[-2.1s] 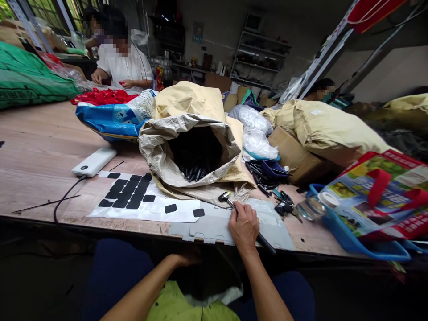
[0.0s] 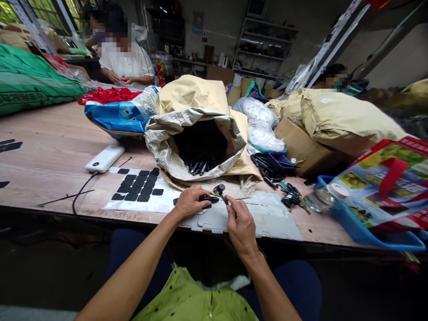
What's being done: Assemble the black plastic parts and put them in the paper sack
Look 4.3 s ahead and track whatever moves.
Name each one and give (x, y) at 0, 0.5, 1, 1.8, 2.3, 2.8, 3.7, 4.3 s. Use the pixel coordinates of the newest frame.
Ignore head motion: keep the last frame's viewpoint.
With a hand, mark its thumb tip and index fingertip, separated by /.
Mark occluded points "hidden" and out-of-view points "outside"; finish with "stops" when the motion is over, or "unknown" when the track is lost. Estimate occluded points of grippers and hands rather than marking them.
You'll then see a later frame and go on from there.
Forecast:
small hammer with black handle: (239, 220) (241, 222) (253, 216) (253, 215) (254, 215) (254, 215) (255, 216) (236, 220)
black plastic part: (208, 199) (208, 198) (206, 199) (227, 283) hidden hidden hidden hidden
left hand: (204, 202)/(205, 197) (204, 202)/(204, 197) (204, 204)/(203, 198) (218, 287)/(222, 276) (202, 247)/(204, 244) (219, 231)/(218, 234) (200, 203)/(199, 199) (201, 204)/(201, 198)
right hand: (225, 206)/(220, 196) (224, 209)/(219, 197) (237, 202)/(234, 196) (235, 203)/(235, 196) (236, 203)/(236, 197) (236, 203)/(236, 196) (236, 203)/(236, 196) (221, 206)/(215, 194)

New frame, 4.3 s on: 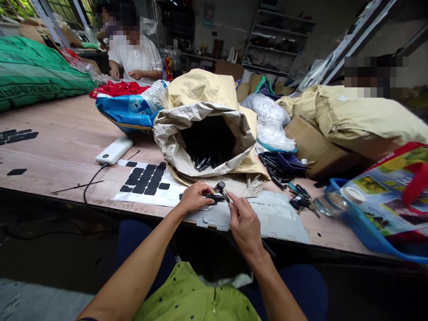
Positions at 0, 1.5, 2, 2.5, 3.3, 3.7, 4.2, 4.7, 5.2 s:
small hammer with black handle: (244, 219) (261, 211) (260, 211) (261, 211) (261, 212) (261, 212) (256, 213) (243, 221) (252, 220)
black plastic part: (213, 197) (231, 218) hidden hidden hidden hidden hidden hidden hidden
black plastic part: hidden hidden hidden hidden (208, 157) (219, 194) stops
left hand: (207, 202)/(207, 195) (220, 222)/(222, 219) (202, 252)/(195, 253) (211, 259)/(207, 255) (205, 159)/(201, 158) (211, 198)/(210, 194) stops
right hand: (228, 205)/(223, 192) (242, 198)/(241, 191) (241, 199)/(240, 191) (242, 199)/(241, 191) (242, 199)/(241, 191) (242, 199)/(241, 191) (241, 198)/(236, 189) (226, 206)/(219, 195) (234, 205)/(229, 194)

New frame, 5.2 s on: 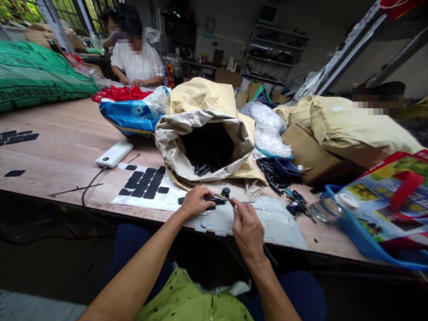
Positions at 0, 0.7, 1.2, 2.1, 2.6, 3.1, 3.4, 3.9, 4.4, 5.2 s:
small hammer with black handle: (249, 226) (257, 218) (257, 219) (257, 219) (257, 219) (258, 218) (257, 218) (242, 223) (243, 225) (255, 216)
black plastic part: hidden hidden hidden hidden hidden (207, 172) (210, 201) stops
left hand: (206, 204)/(207, 199) (208, 201)/(207, 200) (205, 193)/(204, 204) unknown
right hand: (231, 210)/(226, 199) (239, 206)/(237, 198) (238, 206)/(237, 198) (239, 206)/(237, 198) (239, 206)/(238, 198) (239, 205)/(238, 198) (238, 206)/(237, 198) (226, 208)/(221, 199) (225, 210)/(219, 198) (238, 203)/(235, 196)

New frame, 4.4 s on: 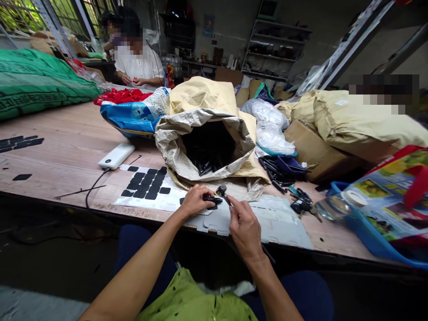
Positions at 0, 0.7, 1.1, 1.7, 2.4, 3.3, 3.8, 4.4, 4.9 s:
small hammer with black handle: (245, 225) (258, 215) (258, 215) (258, 216) (259, 215) (258, 215) (258, 214) (243, 224) (244, 227)
black plastic part: hidden hidden hidden hidden hidden (211, 164) (215, 201) stops
left hand: (206, 205)/(206, 200) (209, 204)/(207, 198) (209, 205)/(209, 198) (205, 259)/(198, 261) unknown
right hand: (226, 209)/(221, 197) (240, 202)/(237, 195) (239, 202)/(237, 196) (239, 203)/(237, 196) (240, 203)/(237, 195) (239, 203)/(237, 195) (239, 202)/(237, 195) (226, 207)/(222, 195) (227, 212)/(221, 199)

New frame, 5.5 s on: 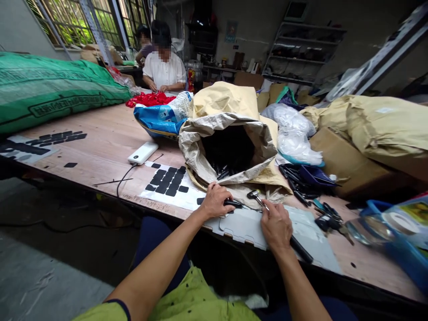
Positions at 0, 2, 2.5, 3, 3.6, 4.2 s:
small hammer with black handle: (280, 226) (281, 228) (282, 228) (282, 227) (283, 229) (263, 238)
black plastic part: hidden hidden hidden (224, 174) (229, 205) (229, 204)
right hand: (260, 208)/(257, 201) (260, 211)/(258, 202) (261, 210)/(259, 201) (260, 210)/(258, 202) (263, 209)/(258, 200) (245, 219)/(237, 206)

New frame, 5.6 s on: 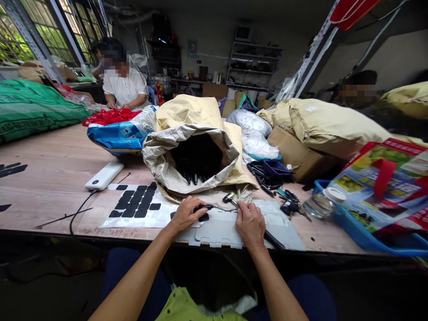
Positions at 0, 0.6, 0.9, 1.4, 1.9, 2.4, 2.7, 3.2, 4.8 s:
left hand: (200, 210)/(200, 209) (204, 279)/(196, 277) unknown

